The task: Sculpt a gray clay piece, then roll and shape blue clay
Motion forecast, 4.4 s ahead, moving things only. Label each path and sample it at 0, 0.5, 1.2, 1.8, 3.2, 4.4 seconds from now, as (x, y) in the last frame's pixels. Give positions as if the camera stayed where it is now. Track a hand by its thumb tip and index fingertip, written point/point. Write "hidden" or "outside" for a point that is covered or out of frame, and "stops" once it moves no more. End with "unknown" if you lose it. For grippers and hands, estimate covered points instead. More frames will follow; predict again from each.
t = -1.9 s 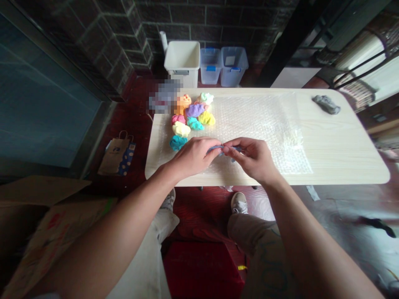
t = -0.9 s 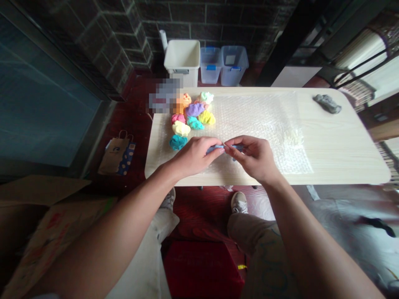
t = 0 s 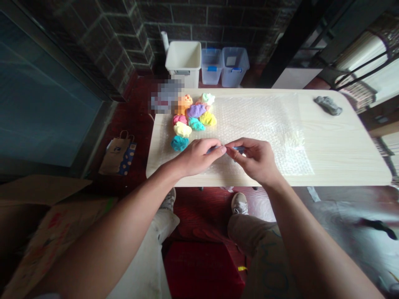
left hand: (225, 149)/(219, 158) (224, 149)/(219, 158) (223, 153)/(222, 153) (224, 155)/(220, 155) (221, 153)/(221, 153) (221, 151)/(223, 151)

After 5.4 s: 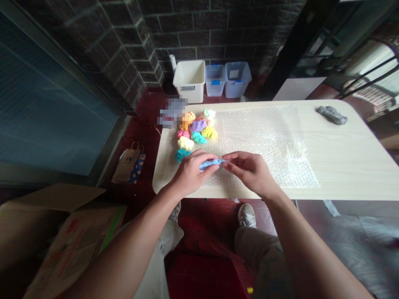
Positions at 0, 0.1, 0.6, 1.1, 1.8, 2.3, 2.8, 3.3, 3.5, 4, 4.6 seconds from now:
light blue clay strip: (214, 163) (213, 163) (214, 164) (212, 165) (212, 166) (208, 168) (220, 166) (214, 163) (211, 165) (213, 163) (214, 163)
left hand: (217, 165)/(219, 161) (216, 163)/(218, 159) (220, 167)/(221, 161) (218, 166)/(218, 166) (216, 167)/(218, 166) (213, 167)/(214, 167) (221, 167)/(223, 167) (219, 166)/(218, 170) (217, 168)/(215, 168) stops
right hand: (222, 165)/(220, 162) (220, 165)/(219, 163) (222, 165)/(222, 164) (219, 166)/(219, 165) (217, 168)/(216, 166) (214, 169)/(214, 170) (223, 166)/(222, 168) (219, 163)/(218, 166) (214, 162)/(214, 161) (216, 165)/(215, 164) (216, 159)/(215, 160)

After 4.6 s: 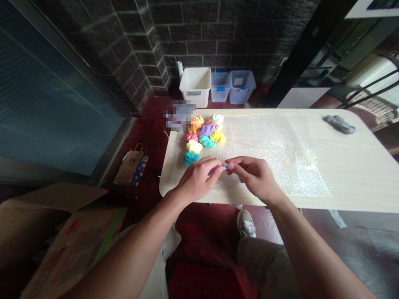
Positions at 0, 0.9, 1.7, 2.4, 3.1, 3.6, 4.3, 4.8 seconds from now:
light blue clay strip: (224, 168) (217, 152) (224, 155) (230, 155) (228, 165) (228, 167) (226, 167) (229, 168)
left hand: (222, 167)/(222, 174) (194, 143)/(197, 152) (192, 141)/(196, 149) (222, 160)/(224, 160) (227, 168)/(226, 165) (232, 171)/(228, 167) stops
right hand: (229, 164)/(225, 165) (234, 171)/(234, 170) (251, 153)/(248, 159) (255, 151)/(253, 156) (235, 171)/(233, 165) (234, 173)/(231, 167) (231, 172)/(229, 168) (230, 174)/(230, 167)

